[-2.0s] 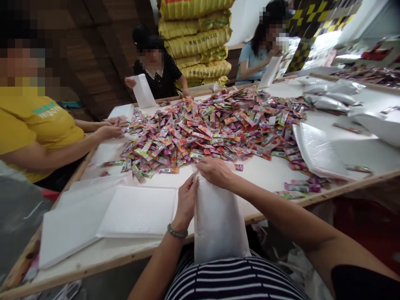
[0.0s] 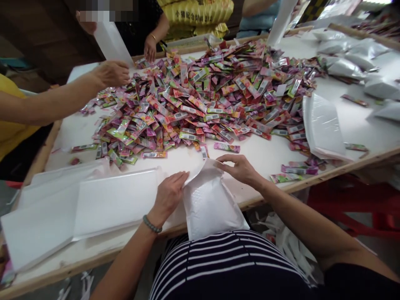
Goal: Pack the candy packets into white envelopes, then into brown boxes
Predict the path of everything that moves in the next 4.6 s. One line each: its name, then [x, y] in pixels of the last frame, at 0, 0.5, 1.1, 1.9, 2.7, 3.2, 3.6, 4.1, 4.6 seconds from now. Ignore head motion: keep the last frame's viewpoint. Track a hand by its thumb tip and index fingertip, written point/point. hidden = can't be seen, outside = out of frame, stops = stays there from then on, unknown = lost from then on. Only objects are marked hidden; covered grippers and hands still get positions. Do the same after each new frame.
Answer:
white padded envelope: [211, 202] [214, 206] [210, 210] [299, 92] hidden hidden hidden hidden hidden
bunch of colorful candy packets: hidden hidden hidden hidden hidden [204, 172] [207, 171] [210, 180] [210, 200]
left hand: [183, 186]/[192, 175] [182, 195]/[191, 183] [186, 207]/[178, 191] unknown
right hand: [216, 167]/[215, 167] [228, 187]/[216, 183] [190, 214]/[187, 203] [297, 90]/[308, 103] [184, 144]/[183, 139] [211, 168]/[203, 163] [203, 156]/[196, 155] [216, 172]/[214, 162] [216, 143]/[213, 137]

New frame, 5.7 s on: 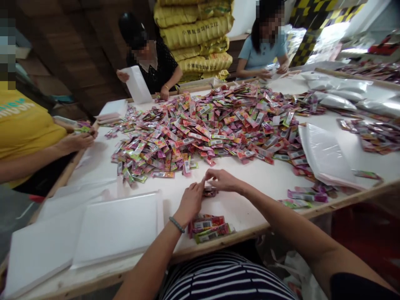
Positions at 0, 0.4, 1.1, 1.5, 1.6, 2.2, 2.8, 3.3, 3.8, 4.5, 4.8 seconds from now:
white padded envelope: [119, 228] [119, 228] [119, 228] [119, 228] [119, 228] [122, 233] [134, 227] [130, 217] [140, 219] [146, 216] [133, 229]
bunch of colorful candy packets: [210, 228] [210, 228] [210, 223] [206, 224] [204, 221] [200, 215] [184, 220] [185, 207] [183, 211] [149, 201] [128, 191]
left hand: [199, 196]/[204, 181] [199, 199]/[203, 190] [208, 206]/[198, 181] [195, 231]/[196, 207] [194, 225]/[196, 204] [154, 235]/[151, 220] [164, 241]/[164, 220] [176, 241]/[180, 207] [174, 239]/[179, 207] [147, 223]/[142, 184] [137, 219]/[144, 186]
right hand: [210, 181]/[206, 179] [191, 169]/[192, 160] [203, 200]/[197, 186] [211, 239]/[200, 208] [210, 237]/[198, 205] [210, 221]/[194, 211] [193, 227]/[176, 218] [191, 216]/[179, 210] [189, 220]/[178, 216] [156, 215]/[136, 183] [157, 204]/[146, 203]

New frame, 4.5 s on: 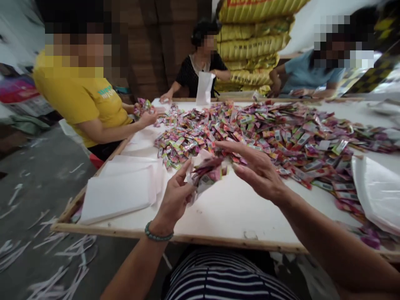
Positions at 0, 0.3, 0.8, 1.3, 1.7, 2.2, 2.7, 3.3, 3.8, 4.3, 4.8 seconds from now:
white padded envelope: [201, 182] [197, 185] [204, 183] [164, 186] [162, 196] stops
bunch of colorful candy packets: [208, 171] [193, 160] hidden hidden hidden hidden hidden hidden hidden hidden hidden
bunch of colorful candy packets: hidden hidden hidden hidden [243, 179] [240, 190] [238, 179] [245, 221] stops
left hand: [198, 189]/[192, 162] [194, 182]/[199, 161] [192, 171]/[194, 151] [167, 187]/[173, 168] [193, 195]/[192, 183] [232, 193]/[237, 191] [240, 184]/[232, 180] [238, 212]/[240, 213] [240, 229]/[241, 201] [244, 224]/[252, 221] [243, 207]/[245, 200]
right hand: [224, 176]/[211, 152] [211, 176]/[202, 173] [214, 168]/[213, 173] [238, 148]/[239, 148] [242, 186]/[238, 185] [262, 197]/[252, 195] [255, 171]/[254, 171] [248, 179]/[236, 177] [238, 179]/[236, 177] [238, 167]/[233, 167] [255, 180]/[251, 180]

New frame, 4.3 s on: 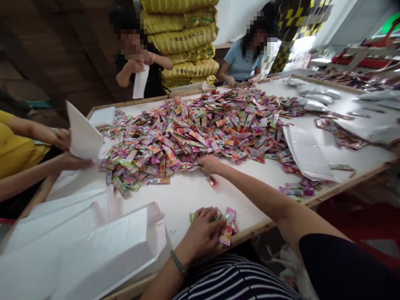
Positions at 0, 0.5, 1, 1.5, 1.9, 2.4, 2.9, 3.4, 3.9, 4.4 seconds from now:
white padded envelope: [109, 254] [109, 254] [109, 254] [109, 254] [109, 254] [109, 254] [109, 254] [109, 254] [109, 254] [116, 262]
bunch of colorful candy packets: [222, 224] [222, 225] [216, 226] [218, 221] [219, 215] [218, 216] [220, 217] [222, 216] [210, 217] [199, 214]
left hand: [221, 232]/[229, 223] [216, 214]/[216, 204] [211, 194]/[210, 180] [208, 204]/[216, 197] [225, 225]/[211, 199] [207, 230]/[202, 199] [217, 232]/[204, 197] [224, 229]/[210, 189] [212, 232]/[204, 204] [149, 246]/[149, 237]
right hand: [203, 168]/[200, 169] [221, 177]/[219, 177] [219, 179]/[211, 176] [250, 152]/[245, 152] [261, 160]/[259, 154] [253, 156]/[247, 151] [228, 205]/[214, 200] [219, 202]/[214, 198] [226, 239]/[207, 217] [216, 215]/[199, 211]

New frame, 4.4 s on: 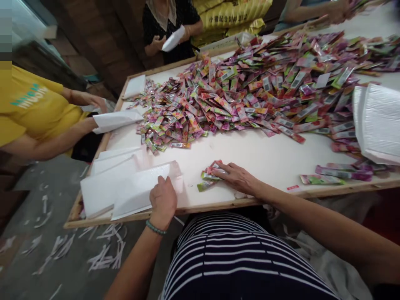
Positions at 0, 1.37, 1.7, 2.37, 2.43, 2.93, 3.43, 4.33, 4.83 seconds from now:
white padded envelope: [145, 190] [186, 167] [161, 172] [156, 188] [155, 175] [90, 186] [171, 177] [189, 152] [199, 159]
bunch of colorful candy packets: [212, 175] [190, 158] [179, 149] [176, 158] hidden hidden hidden hidden [207, 152]
orange candy packet: hidden hidden [167, 141] [138, 188] [142, 186] [163, 178] [126, 164] hidden hidden
left hand: [168, 188]/[169, 183] [187, 176]/[177, 145] [186, 167]/[185, 140] [176, 159]/[176, 132] [161, 160]/[161, 131] [79, 162]/[75, 138] [178, 169]/[187, 156] [183, 164]/[145, 139] [206, 176]/[202, 165]
right hand: [227, 178]/[212, 172] [192, 155]/[180, 150] [191, 152]/[180, 133] [198, 166]/[190, 162] [198, 160]/[188, 150] [174, 183]/[169, 183] [230, 151]/[202, 146] [201, 157]/[205, 159] [213, 169]/[216, 162]

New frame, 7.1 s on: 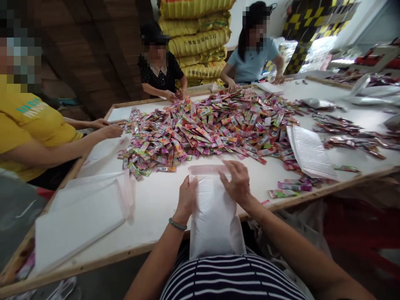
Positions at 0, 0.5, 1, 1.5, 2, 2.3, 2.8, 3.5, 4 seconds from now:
white padded envelope: [214, 212] [219, 209] [217, 209] [215, 207] [217, 202] [219, 208] [218, 206] [217, 212] [238, 175]
envelope adhesive backing strip: [208, 169] [221, 168] [291, 151] [284, 195] [284, 195] [284, 195] [284, 195] [284, 195] hidden
left hand: [199, 176]/[200, 174] [205, 175]/[206, 170] [201, 177]/[202, 177] [204, 184]/[199, 177] [196, 183]/[196, 185] [190, 195]/[196, 190] [200, 197]/[197, 206] [196, 207]/[195, 213] unknown
right hand: [216, 171]/[217, 165] [206, 170]/[202, 169] [283, 156]/[279, 158] [218, 181]/[217, 179] [221, 173]/[221, 176] [234, 190]/[228, 192] [234, 186]/[225, 185] [199, 188]/[197, 189] [242, 153]/[249, 153]

